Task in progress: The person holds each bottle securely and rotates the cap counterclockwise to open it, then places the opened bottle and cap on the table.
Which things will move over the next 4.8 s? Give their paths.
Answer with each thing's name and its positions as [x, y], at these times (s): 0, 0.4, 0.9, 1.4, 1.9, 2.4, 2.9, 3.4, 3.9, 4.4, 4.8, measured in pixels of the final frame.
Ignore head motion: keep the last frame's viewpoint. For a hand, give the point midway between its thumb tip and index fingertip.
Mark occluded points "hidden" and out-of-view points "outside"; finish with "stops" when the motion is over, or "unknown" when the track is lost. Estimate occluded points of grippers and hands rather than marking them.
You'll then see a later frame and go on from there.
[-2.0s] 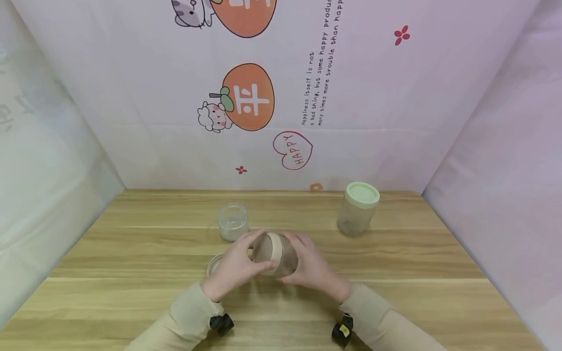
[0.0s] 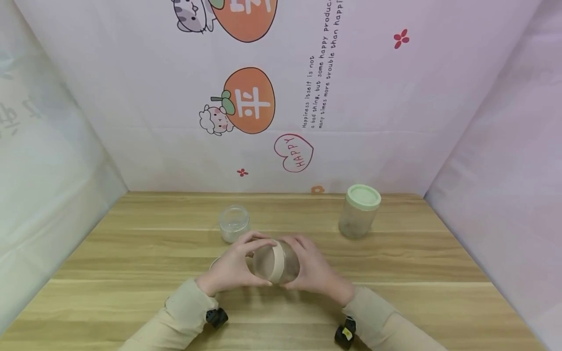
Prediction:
left hand: [280, 265] [280, 260] [278, 253] [276, 248] [272, 246] [275, 269] [275, 266] [277, 261] [278, 260] [278, 253] [277, 249]

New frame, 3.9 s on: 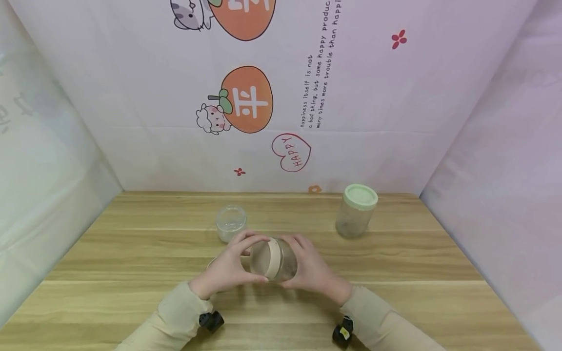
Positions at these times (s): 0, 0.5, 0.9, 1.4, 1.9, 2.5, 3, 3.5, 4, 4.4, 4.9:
medium clear plastic jar: [284, 260] [285, 259] [285, 258] [285, 257] [286, 257] [285, 257] [284, 256] [282, 254] [310, 250] [325, 243] [331, 237]
beige screw lid: [265, 258] [265, 256] [265, 255] [265, 255] [267, 255] [264, 255] [261, 255] [254, 253] [271, 260] [287, 264] [294, 268]
left hand: [276, 260] [276, 253] [275, 249] [274, 246] [279, 272] [274, 264] [272, 258] [268, 252] [279, 260] [295, 264] [303, 265]
right hand: [283, 261] [284, 260] [285, 260] [285, 259] [286, 258] [283, 258] [286, 258] [288, 257] [316, 251] [331, 244] [337, 240]

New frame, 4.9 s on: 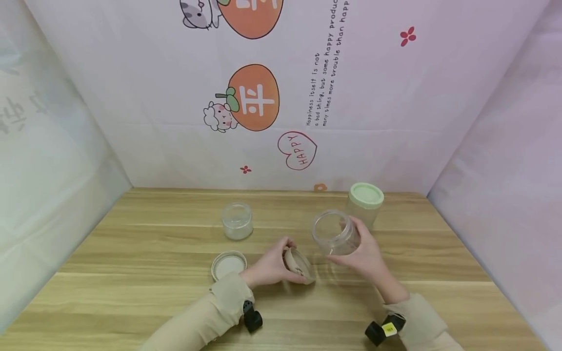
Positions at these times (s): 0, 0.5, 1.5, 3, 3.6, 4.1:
medium clear plastic jar: [336, 235] [335, 233] [328, 233] [293, 220] stops
left hand: [308, 263] [307, 267] [299, 255] [277, 241] [279, 242] [285, 245]
right hand: [342, 238] [341, 235] [334, 232] [299, 217] [297, 216] [308, 216]

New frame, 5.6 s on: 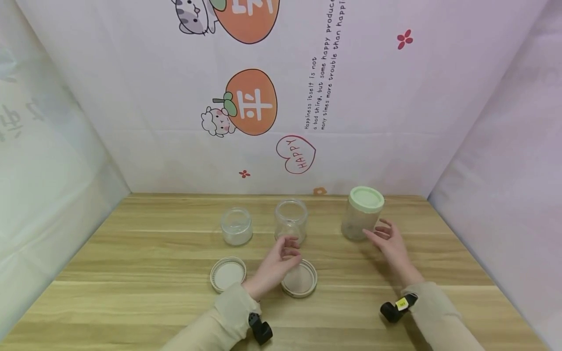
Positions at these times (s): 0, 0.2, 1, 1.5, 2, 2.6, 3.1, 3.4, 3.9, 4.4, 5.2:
tall clear plastic jar: [362, 218] [362, 218] [359, 218] [355, 224] [352, 230] [349, 241] [345, 250] [341, 253] [338, 259] stops
light green screw lid: [366, 199] [366, 199] [364, 200] [360, 204] [353, 210] [341, 223] [331, 235] [325, 241] [319, 252] [316, 256] [314, 259]
left hand: [305, 247] [308, 246] [322, 236] [322, 234] [320, 232] [320, 235] [325, 241] [331, 246] [337, 254] [332, 259] [330, 261]
right hand: [379, 223] [376, 220] [363, 216] [360, 220] [358, 227] [354, 240] [347, 251] [343, 254] [338, 260] [336, 262] [336, 264]

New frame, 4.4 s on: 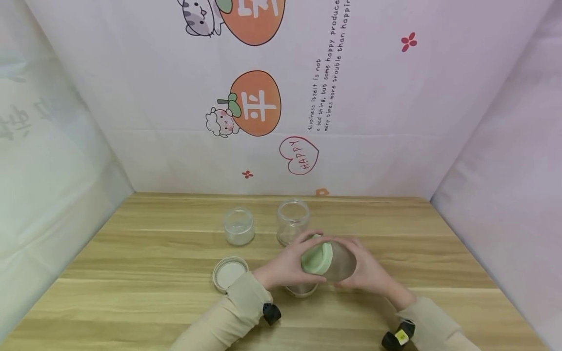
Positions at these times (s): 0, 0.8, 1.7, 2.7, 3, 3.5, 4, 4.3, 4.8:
left hand: [334, 260] [332, 262] [331, 263] [329, 254] [330, 253] [330, 266] [321, 266] stops

